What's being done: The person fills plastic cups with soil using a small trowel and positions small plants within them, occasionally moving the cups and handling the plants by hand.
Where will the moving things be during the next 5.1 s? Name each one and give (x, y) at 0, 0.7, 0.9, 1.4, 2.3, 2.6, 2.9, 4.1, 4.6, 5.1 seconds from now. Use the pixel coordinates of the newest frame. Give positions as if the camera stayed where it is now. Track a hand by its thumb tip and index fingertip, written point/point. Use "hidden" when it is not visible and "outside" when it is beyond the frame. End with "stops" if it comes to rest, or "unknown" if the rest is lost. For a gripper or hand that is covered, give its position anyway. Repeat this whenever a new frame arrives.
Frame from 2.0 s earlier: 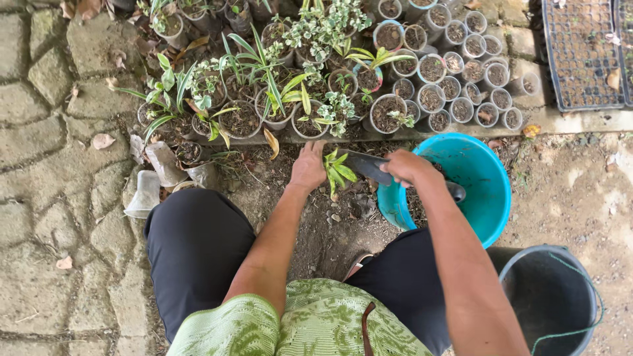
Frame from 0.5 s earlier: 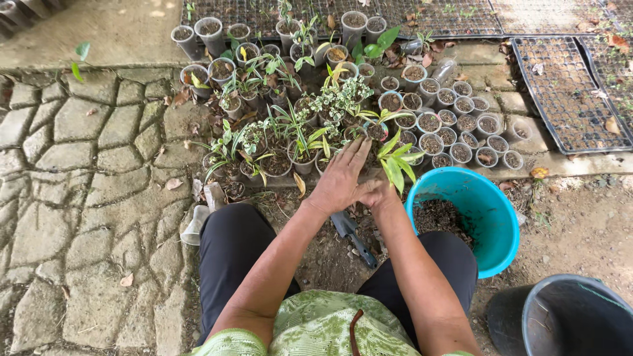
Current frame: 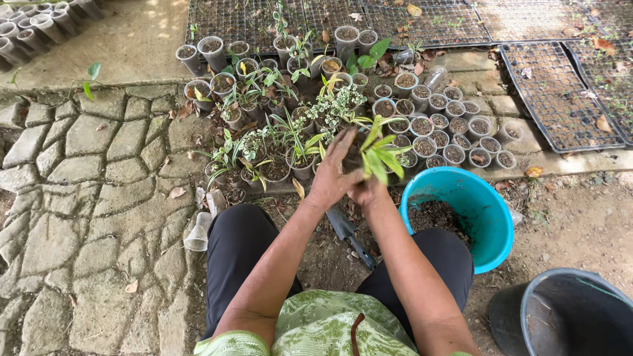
plastic cup with long yellow-green speckled leaves: (362, 159) (337, 148) (338, 149) (341, 147) (336, 148) (332, 154) (319, 161) stops
left hand: (364, 166)/(353, 130) (351, 151)/(336, 114) (358, 153)/(338, 121) (348, 145)/(346, 140) (339, 152)/(336, 119) (330, 172)/(333, 134) (326, 179)/(325, 134) (329, 162)/(325, 138) (324, 170)/(325, 135) (313, 154)/(320, 136)
right hand: (372, 151)/(354, 153) (335, 163)/(347, 136) (335, 154)/(344, 140) (328, 156)/(357, 135) (325, 175)/(337, 134) (327, 180)/(336, 140) (366, 153)/(342, 127) (347, 165)/(324, 151) (356, 163)/(335, 144) (344, 167)/(324, 151)

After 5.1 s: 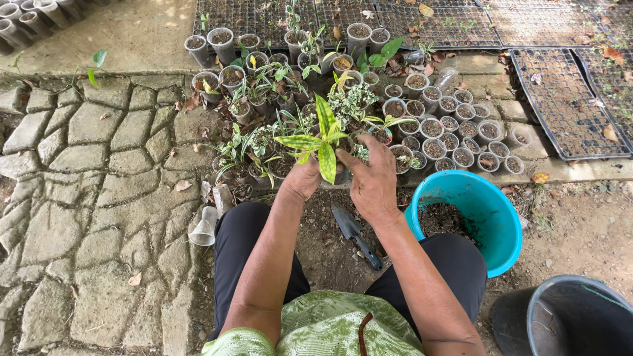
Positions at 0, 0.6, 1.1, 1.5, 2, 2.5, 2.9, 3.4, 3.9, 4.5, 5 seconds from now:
plastic cup with long yellow-green speckled leaves: (333, 160) (337, 167) (336, 163) (345, 149) (348, 146) (354, 146) (362, 150) (354, 150) (348, 149) (344, 151) (343, 152)
left hand: (325, 154)/(332, 136) (324, 171)/(339, 156) (335, 177)/(339, 140) (354, 154)/(338, 129) (354, 157)/(340, 134) (373, 166)/(344, 118) (369, 162)/(362, 130) (360, 161)/(358, 131) (363, 155)/(358, 129) (358, 165)/(338, 121) (354, 166)/(339, 124)
right hand: (358, 169)/(340, 152) (366, 164)/(348, 148) (372, 172)/(350, 157) (351, 175)/(342, 157) (348, 164)/(345, 146) (378, 143)/(363, 139) (378, 137)/(363, 133) (375, 142)/(361, 141) (376, 144)/(363, 136) (377, 138)/(365, 127) (363, 144)/(359, 131)

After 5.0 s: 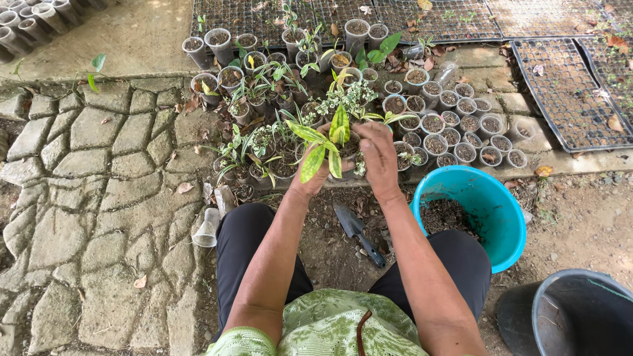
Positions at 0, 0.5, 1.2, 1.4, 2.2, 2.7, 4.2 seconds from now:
plastic cup with long yellow-green speckled leaves: (342, 151) (349, 155) (350, 164) (352, 166) (352, 162) (336, 160) (204, 162)
left hand: (354, 165)/(338, 122) (359, 168)/(348, 125) (357, 165)/(357, 136) (366, 169)/(363, 136) (363, 171)/(353, 131) (347, 179)/(337, 138) (226, 167)/(202, 156)
right hand: (362, 143)/(357, 130) (364, 150)/(346, 149) (367, 155)/(349, 153) (368, 151)/(350, 150) (363, 156)/(342, 158) (343, 150)/(330, 157) (231, 157)/(224, 154)

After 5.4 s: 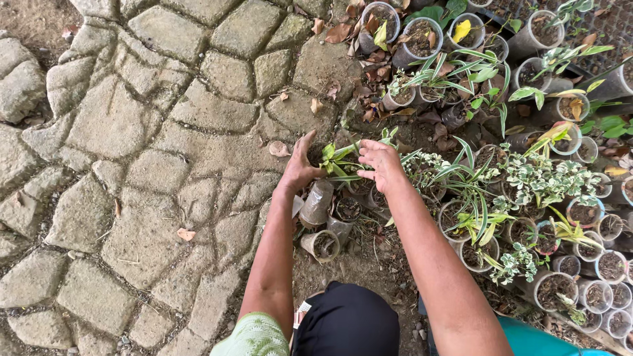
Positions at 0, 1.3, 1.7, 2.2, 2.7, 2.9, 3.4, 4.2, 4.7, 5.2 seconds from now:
plastic cup with small white-green variegated plant: (398, 96) (401, 96) (410, 95) (475, 143) (505, 217) (542, 239) (542, 276) (516, 293) (508, 297) (511, 293)
left hand: (325, 176)/(315, 130) (397, 104)/(395, 105) (398, 102)/(402, 98) (459, 153)/(461, 148) (505, 250)/(517, 203) (529, 263)/(540, 216) (535, 300)/(539, 254) (494, 311)/(517, 265) (478, 313)/(510, 256) (489, 319)/(521, 267)
right hand: (367, 152)/(364, 143) (401, 141)/(405, 126) (409, 128)/(412, 118) (480, 134)/(466, 123) (510, 212)/(496, 196) (550, 244)/(546, 230) (541, 272)/(558, 270) (526, 293)/(537, 283) (515, 297)/(523, 280) (525, 289)/(532, 282)

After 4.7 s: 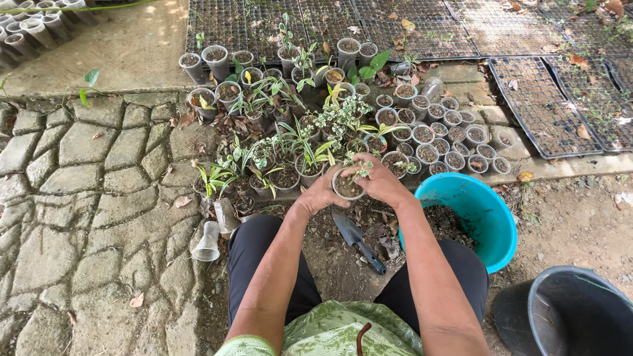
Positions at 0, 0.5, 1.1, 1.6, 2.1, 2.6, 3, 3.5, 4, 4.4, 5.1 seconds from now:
dark hand trowel with black handle: (359, 242) (359, 242) (359, 242) (359, 242) (359, 242) (359, 242) (366, 257) (356, 246) (373, 228) (412, 174) (401, 164)
plastic cup with small white-green variegated plant: (348, 184) (346, 180) (358, 184) (358, 184) (362, 202) (359, 224) (355, 220) (348, 213) (349, 199) (336, 163) (330, 163)
left hand: (348, 208)/(348, 167) (353, 205)/(350, 166) (361, 206)/(360, 172) (363, 206)/(359, 172) (367, 222)/(362, 194) (362, 244)/(357, 218) (361, 237)/(354, 213) (353, 232)/(345, 200) (355, 216)/(346, 187) (353, 182)/(334, 153) (349, 171)/(327, 153)
right hand: (357, 183)/(350, 169) (360, 176)/(360, 169) (365, 172)/(364, 170) (383, 163)/(383, 166) (368, 190)/(358, 188) (347, 254)/(351, 249) (352, 252)/(356, 251) (348, 248)/(353, 230) (356, 221)/(357, 215) (395, 173)/(391, 165) (381, 169)/(377, 165)

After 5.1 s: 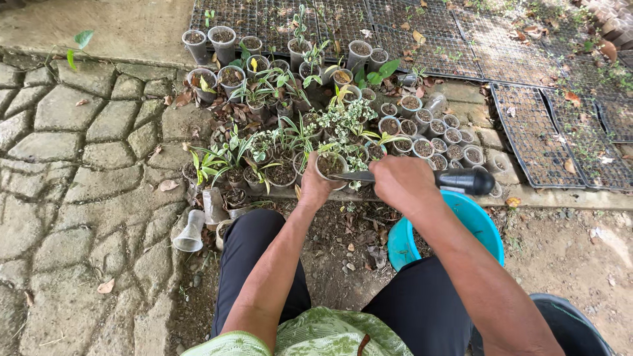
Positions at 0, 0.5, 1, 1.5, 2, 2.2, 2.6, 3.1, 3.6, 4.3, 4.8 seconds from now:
dark hand trowel with black handle: (410, 179) (415, 184) (446, 180) (444, 174) (453, 174) (442, 178) (440, 179) (439, 184) (456, 180) (443, 179) (451, 176)
plastic cup with small white-green variegated plant: (330, 166) (336, 169) (342, 170) (346, 175) (345, 174) (347, 175) (351, 180) (351, 180) (349, 173) stops
left hand: (348, 177)/(328, 155) (351, 188)/(335, 156) (353, 194)/(336, 153) (354, 200)/(344, 159) (357, 199)/(344, 154) (358, 199)/(347, 157) (359, 203)/(353, 163) (360, 202)/(351, 163) (365, 195)/(354, 161) (359, 181)/(347, 158) (365, 196)/(350, 161)
right hand: (384, 180)/(380, 176) (384, 182)/(382, 182) (416, 184)/(407, 176) (419, 186)/(410, 179) (423, 176)/(415, 171) (414, 178)/(406, 171) (411, 179)/(399, 174) (406, 180)/(406, 180) (426, 181)/(421, 182) (409, 184)/(403, 181) (419, 178)/(407, 173)

